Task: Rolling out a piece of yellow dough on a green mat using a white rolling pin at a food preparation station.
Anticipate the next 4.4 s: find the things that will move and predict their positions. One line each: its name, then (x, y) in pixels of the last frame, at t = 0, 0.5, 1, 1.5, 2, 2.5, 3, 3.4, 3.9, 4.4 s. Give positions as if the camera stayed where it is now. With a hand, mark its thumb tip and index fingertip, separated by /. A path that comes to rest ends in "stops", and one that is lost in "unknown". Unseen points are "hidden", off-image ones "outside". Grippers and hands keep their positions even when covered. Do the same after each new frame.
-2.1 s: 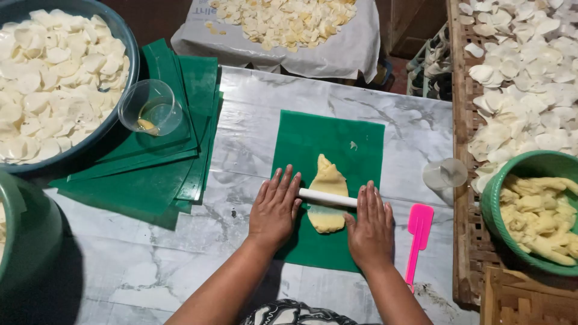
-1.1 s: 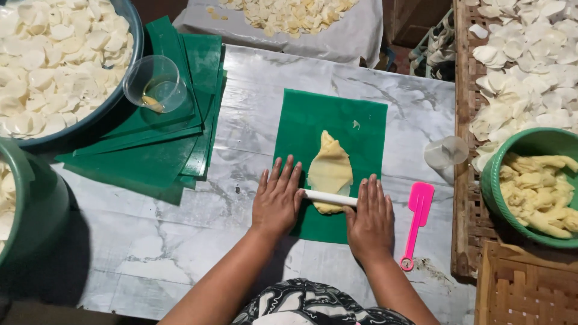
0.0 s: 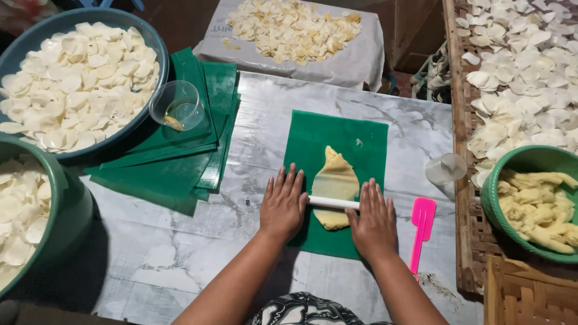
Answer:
white rolling pin: (333, 203) (330, 193) (329, 183) (329, 205) (327, 198) (324, 226) (330, 184) (331, 170) (334, 174) (333, 179)
left hand: (308, 195)/(302, 172) (309, 170)/(301, 149) (310, 153)/(297, 133) (304, 202)/(300, 178) (307, 183)/(302, 160) (297, 226)/(298, 203) (310, 153)/(298, 133) (312, 140)/(306, 119) (311, 145)/(303, 124) (314, 177)/(316, 163)
right hand: (346, 210)/(365, 185) (346, 183)/(359, 159) (345, 158)/(362, 138) (345, 216)/(362, 190) (345, 195)/(355, 171) (348, 245)/(356, 217) (344, 181)/(355, 166) (350, 169)/(361, 147) (354, 161)/(368, 142) (363, 194)/(363, 173)

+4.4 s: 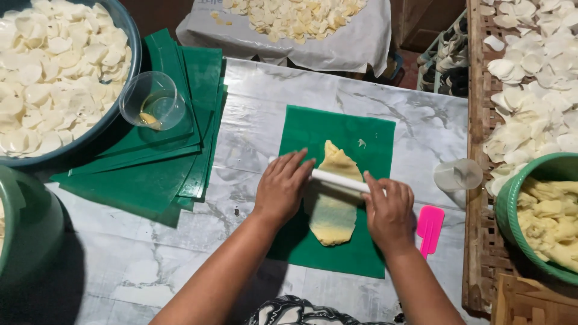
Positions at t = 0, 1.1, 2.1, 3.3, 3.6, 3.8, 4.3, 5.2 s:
white rolling pin: (332, 179) (336, 176) (333, 174) (340, 158) (337, 162) (338, 145) (338, 167) (335, 195)
yellow dough sheet: (333, 195) (335, 193) (334, 190) (339, 193) (336, 189) (338, 191) (339, 181) (340, 175)
left hand: (311, 177)/(315, 161) (312, 161)/(304, 136) (309, 155)/(302, 130) (318, 138)/(310, 114) (313, 148)/(305, 123) (315, 110)/(304, 87) (308, 158)/(299, 138) (309, 152)/(298, 126)
right hand: (364, 195)/(366, 173) (359, 163)/(367, 140) (353, 166)/(364, 141) (363, 156)/(370, 132) (356, 163)/(374, 139) (360, 126)/(371, 105) (375, 172)/(378, 152) (370, 168)/(385, 150)

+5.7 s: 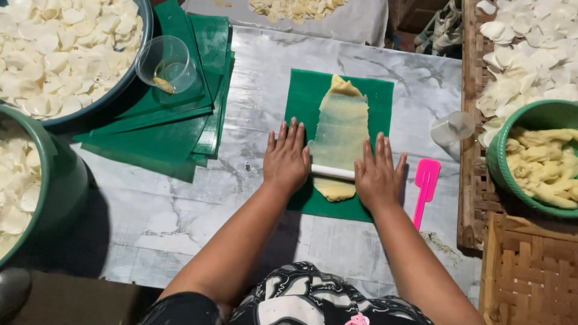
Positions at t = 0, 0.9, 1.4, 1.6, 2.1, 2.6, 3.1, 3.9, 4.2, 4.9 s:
white rolling pin: (333, 172) (331, 192) (329, 195) (337, 174) (337, 196) (333, 209) (335, 211) (333, 210) (332, 187) (330, 222)
yellow dough sheet: (340, 139) (339, 144) (338, 147) (341, 148) (340, 149) (341, 151) (341, 151) (340, 149) (339, 144) (340, 152)
left hand: (309, 149)/(302, 125) (305, 168)/(300, 142) (303, 177)/(300, 150) (311, 135)/(300, 110) (306, 177)/(299, 150) (310, 197)/(307, 172) (310, 203)/(305, 178) (294, 208)/(305, 199) (306, 188)/(299, 164) (304, 212)/(305, 185)
right hand: (356, 161)/(367, 139) (355, 183)/(364, 161) (353, 192)/(364, 171) (359, 145)/(374, 123) (362, 186)/(369, 170) (354, 210)/(366, 185) (355, 215)/(368, 191) (374, 223)/(369, 206) (361, 196)/(371, 172) (354, 233)/(361, 205)

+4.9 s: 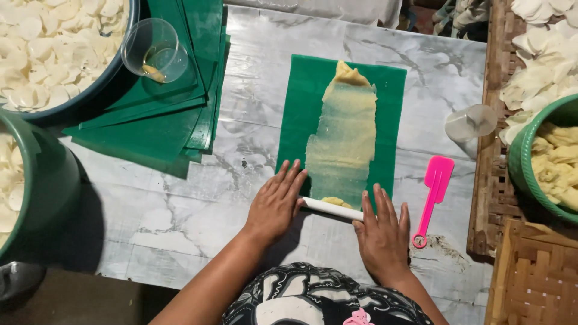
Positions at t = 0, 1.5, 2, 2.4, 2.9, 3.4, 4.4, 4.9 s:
white rolling pin: (331, 209) (338, 189) (329, 210) (341, 180) (339, 173) (343, 168) (327, 218) (338, 159)
left hand: (304, 199)/(305, 171) (313, 166)/(309, 139) (301, 203)/(299, 176) (315, 165)/(311, 141) (316, 150)/(309, 124) (318, 133)/(311, 106) (283, 213)/(295, 201) (314, 152)/(308, 122)
right hand: (356, 221)/(364, 193) (358, 195)/(370, 171) (359, 224)/(359, 204) (366, 195)/(367, 175) (360, 165)/(376, 143) (365, 148)/(381, 123) (362, 231)/(360, 210) (362, 164)/(381, 138)

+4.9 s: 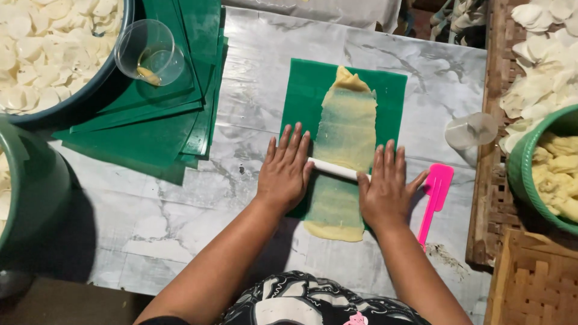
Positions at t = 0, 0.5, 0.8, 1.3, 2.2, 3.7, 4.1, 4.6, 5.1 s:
white rolling pin: (337, 170) (342, 146) (342, 128) (340, 107) (351, 72) (352, 65) (353, 82) (350, 89) (352, 88)
left hand: (313, 163)/(308, 133) (312, 128)/(300, 97) (316, 97)/(305, 70) (309, 89)/(300, 59) (319, 44)/(317, 9) (318, 44)/(313, 14) (319, 70)/(316, 43) (319, 55)/(313, 27) (325, 57)/(319, 23)
right hand: (361, 175)/(380, 148) (364, 151)/(386, 123) (367, 109)/(390, 83) (364, 108)/(390, 79) (380, 84)/(379, 56) (367, 70)/(396, 41) (390, 94)/(387, 76) (381, 74)/(400, 54) (377, 85)/(399, 55)

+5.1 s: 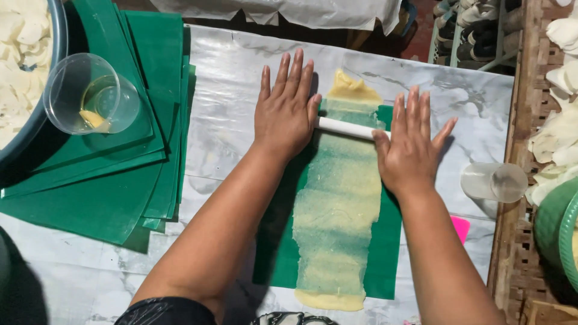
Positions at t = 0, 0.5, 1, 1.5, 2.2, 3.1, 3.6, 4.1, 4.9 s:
white rolling pin: (348, 129) (353, 103) (351, 129) (345, 117) (337, 195) (340, 221) (341, 222) (340, 223) (351, 220)
yellow dough sheet: (340, 192) (343, 191) (342, 195) (343, 188) (339, 209) stops
small yellow dough scrap: hidden hidden hidden hidden (353, 98) (347, 99) (344, 91) (401, 55) (313, 169)
left hand: (318, 96)/(311, 60) (319, 47)/(301, 15) (311, 127)/(313, 112) (322, 83)/(313, 59) (302, 188)/(311, 178) (295, 212)/(302, 196) (295, 212)/(301, 196) (295, 213)/(300, 197) (304, 209)/(307, 196)
right hand: (375, 128)/(400, 94) (386, 68)/(407, 45) (386, 148)/(394, 137) (368, 99)/(390, 70) (373, 212)/(365, 194) (369, 116)/(368, 103) (351, 91)/(352, 79) (410, 47)/(417, 46) (325, 165)/(329, 162)

